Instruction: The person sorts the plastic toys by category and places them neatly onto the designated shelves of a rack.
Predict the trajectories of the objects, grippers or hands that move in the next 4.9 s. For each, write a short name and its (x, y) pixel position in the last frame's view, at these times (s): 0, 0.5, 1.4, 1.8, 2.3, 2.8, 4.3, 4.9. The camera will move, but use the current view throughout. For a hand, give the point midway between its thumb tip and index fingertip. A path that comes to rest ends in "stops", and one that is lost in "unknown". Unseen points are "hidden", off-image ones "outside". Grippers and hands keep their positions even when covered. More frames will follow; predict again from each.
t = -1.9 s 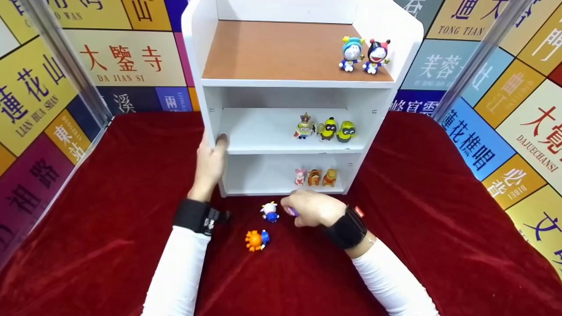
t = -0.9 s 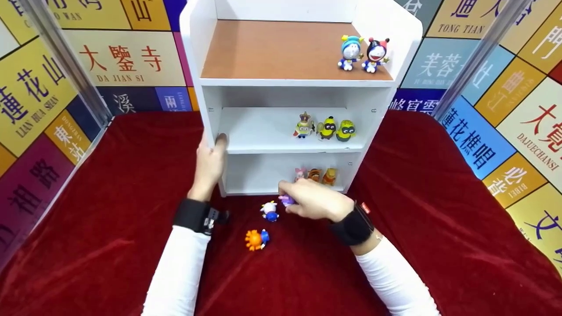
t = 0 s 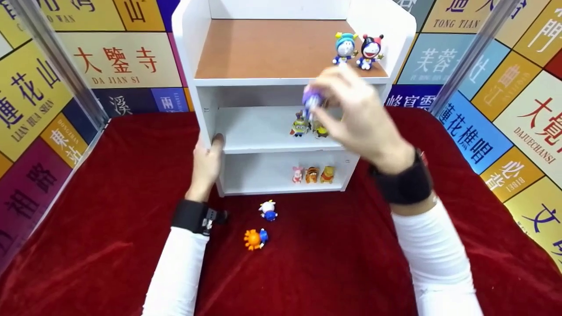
Doraemon figure with purple hat: (312, 102) (315, 61) (319, 51) stops
right hand: (315, 94) (319, 47) (324, 38) (324, 37) (325, 37) (329, 30) (258, 239) (263, 239)

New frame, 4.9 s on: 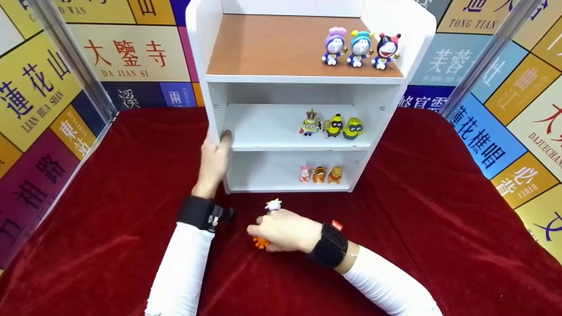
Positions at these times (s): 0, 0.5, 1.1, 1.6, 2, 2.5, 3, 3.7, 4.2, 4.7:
Doraemon figure with orange crab hat: (261, 241) (265, 225) (272, 212) (289, 125) (310, 47) stops
right hand: (269, 238) (264, 224) (267, 211) (287, 121) (313, 36) (310, 36) (312, 32) (329, 33) (296, 169) (275, 203)

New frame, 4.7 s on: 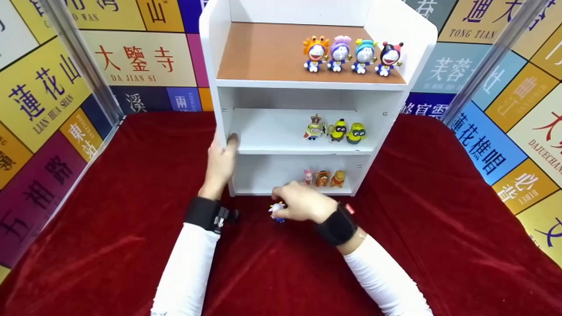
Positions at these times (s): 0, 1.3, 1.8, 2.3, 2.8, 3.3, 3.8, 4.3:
Doraemon figure with white horned hat: (278, 212) (277, 201) (280, 192) (281, 184) (295, 129) (296, 68) (290, 61) (288, 56)
right hand: (279, 206) (281, 202) (281, 192) (278, 182) (299, 124) (302, 62) (295, 50) (293, 46)

